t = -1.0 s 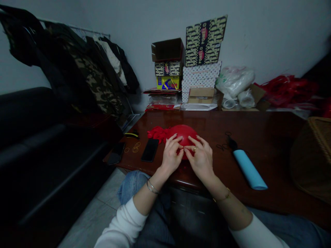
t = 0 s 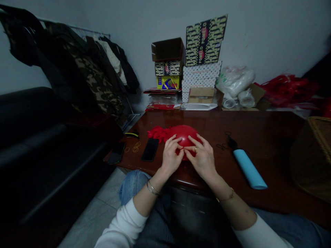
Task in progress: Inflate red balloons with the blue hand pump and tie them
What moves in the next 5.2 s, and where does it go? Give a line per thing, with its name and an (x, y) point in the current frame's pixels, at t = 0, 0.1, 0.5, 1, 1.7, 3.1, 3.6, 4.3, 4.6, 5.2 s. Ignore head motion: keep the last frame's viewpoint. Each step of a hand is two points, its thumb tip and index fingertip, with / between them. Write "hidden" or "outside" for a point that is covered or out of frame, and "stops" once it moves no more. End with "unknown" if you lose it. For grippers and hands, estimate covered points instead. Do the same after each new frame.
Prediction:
right hand: (186, 150)/(185, 148) (186, 150)/(185, 149) (187, 149)/(186, 149) (190, 148)/(189, 147) (186, 152)/(183, 148) (186, 151)/(184, 151) (186, 151)/(185, 151) (187, 151)/(185, 150) (194, 146)/(192, 145) (187, 153)/(185, 150)

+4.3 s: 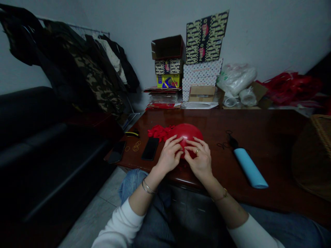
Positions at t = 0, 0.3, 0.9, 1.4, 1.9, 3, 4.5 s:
left hand: (181, 150)/(185, 152) (181, 152)/(186, 155) (181, 149)/(183, 150) (182, 149)/(185, 148) (183, 151)/(187, 150) (182, 147)/(183, 145) (186, 157)/(178, 132)
right hand: (186, 150)/(185, 149) (194, 145)/(192, 143) (186, 152)/(184, 149) (187, 150)/(185, 150) (189, 149)/(188, 150) (181, 154)/(189, 133) (187, 159)/(191, 132)

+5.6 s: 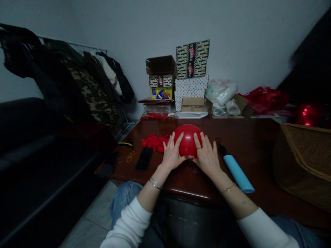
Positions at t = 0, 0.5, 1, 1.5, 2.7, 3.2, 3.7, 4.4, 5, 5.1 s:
large inflated red balloon: (188, 141) (202, 135) (227, 128) (265, 123) outside outside outside stops

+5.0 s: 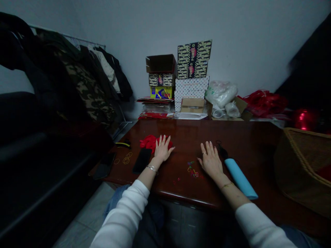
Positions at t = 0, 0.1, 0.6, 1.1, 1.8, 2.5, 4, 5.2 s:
small red balloon: hidden hidden (168, 144) (170, 143) (176, 145) (181, 150) (173, 148) (173, 139)
left hand: (174, 147)/(169, 136) (171, 148)/(166, 137) (168, 150)/(167, 142) (169, 143)/(171, 138) (173, 141)/(178, 141) (185, 158)/(182, 144) (175, 146)/(179, 143) (173, 134)/(177, 132)
right hand: (199, 156)/(202, 144) (196, 157)/(198, 144) (186, 156)/(186, 144) (181, 156)/(184, 144) (180, 156)/(181, 148) (186, 150)/(184, 147) (226, 164)/(232, 156) unknown

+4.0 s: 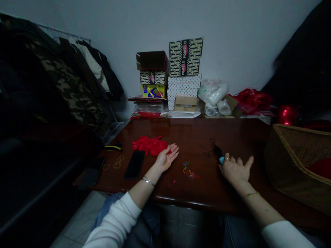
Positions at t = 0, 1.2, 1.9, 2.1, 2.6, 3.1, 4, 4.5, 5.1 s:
small red balloon: (168, 149) (167, 140) (168, 140) (167, 141) (168, 141) (165, 141) (162, 131) (166, 133) (162, 132)
blue hand pump: (230, 170) hidden (191, 162) (191, 163) (190, 164) (186, 164) (194, 163) (194, 159) (196, 160)
left hand: (170, 147)/(173, 144) (167, 135)/(171, 132) (173, 137)/(175, 135) (170, 136)/(176, 136) (172, 137)/(177, 140) (169, 137)/(172, 142) (169, 131)/(172, 136) (174, 133)/(177, 138) (168, 131)/(172, 133)

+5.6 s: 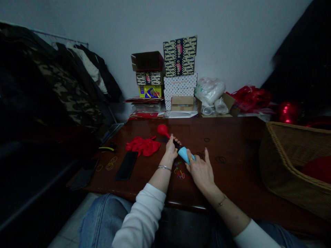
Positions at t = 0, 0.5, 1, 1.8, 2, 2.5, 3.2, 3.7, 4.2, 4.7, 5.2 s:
small red balloon: (162, 130) (160, 129) (160, 128) (158, 130) (153, 129) (163, 131) (150, 128) (165, 131) (156, 129) (146, 128) (166, 130)
left hand: (173, 133)/(174, 139) (169, 132)/(172, 134) (168, 131)/(170, 135) (165, 132)/(168, 136) (161, 130)/(163, 134) (172, 134)/(174, 139) (159, 130)/(161, 133) (172, 137)/(174, 140) (164, 133)/(166, 137) (153, 131)/(156, 133) (173, 136)/(175, 140)

